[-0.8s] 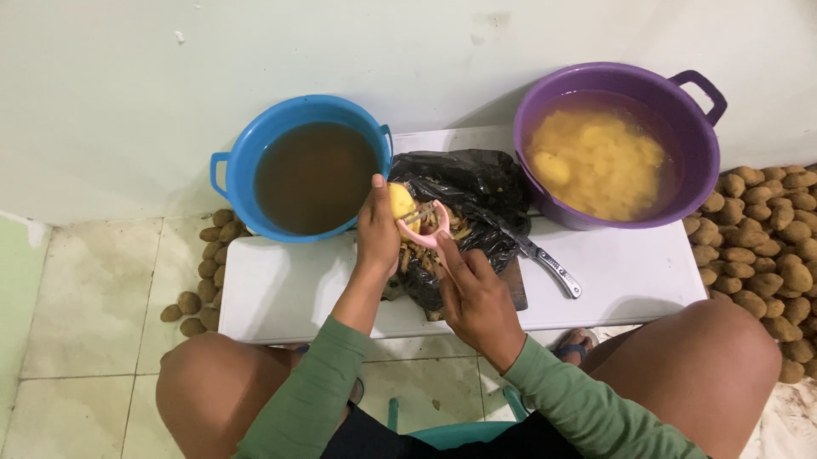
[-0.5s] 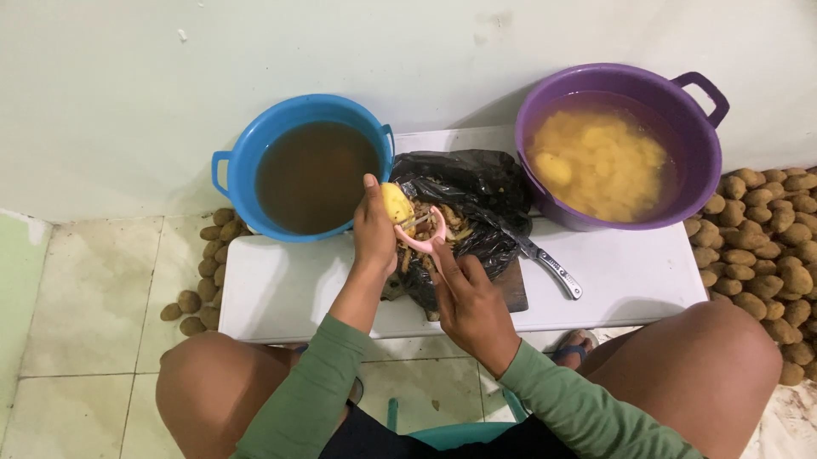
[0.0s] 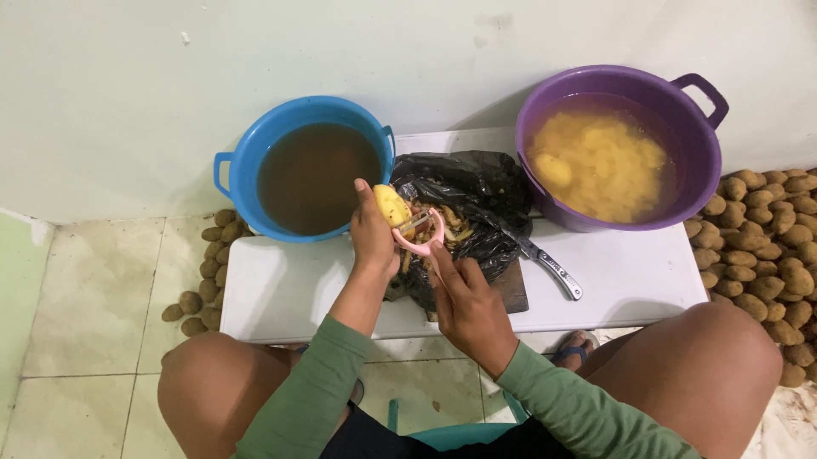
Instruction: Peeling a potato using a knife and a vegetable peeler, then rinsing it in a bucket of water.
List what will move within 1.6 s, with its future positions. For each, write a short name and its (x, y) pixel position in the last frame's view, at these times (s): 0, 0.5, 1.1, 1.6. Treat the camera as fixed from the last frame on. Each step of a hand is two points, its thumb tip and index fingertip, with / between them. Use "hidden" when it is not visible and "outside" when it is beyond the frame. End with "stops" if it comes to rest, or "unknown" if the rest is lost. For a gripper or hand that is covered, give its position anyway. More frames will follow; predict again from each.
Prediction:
partly peeled potato: (393, 208) (364, 197) (389, 202) (415, 203)
pink vegetable peeler: (423, 238) (416, 251) (450, 221) (434, 231)
left hand: (355, 182)/(396, 193) (320, 169)/(364, 176) (388, 175)/(389, 173) (388, 188)/(424, 175)
right hand: (438, 282)/(433, 246) (431, 291)/(427, 256) (469, 253)/(463, 220) (447, 273)/(445, 237)

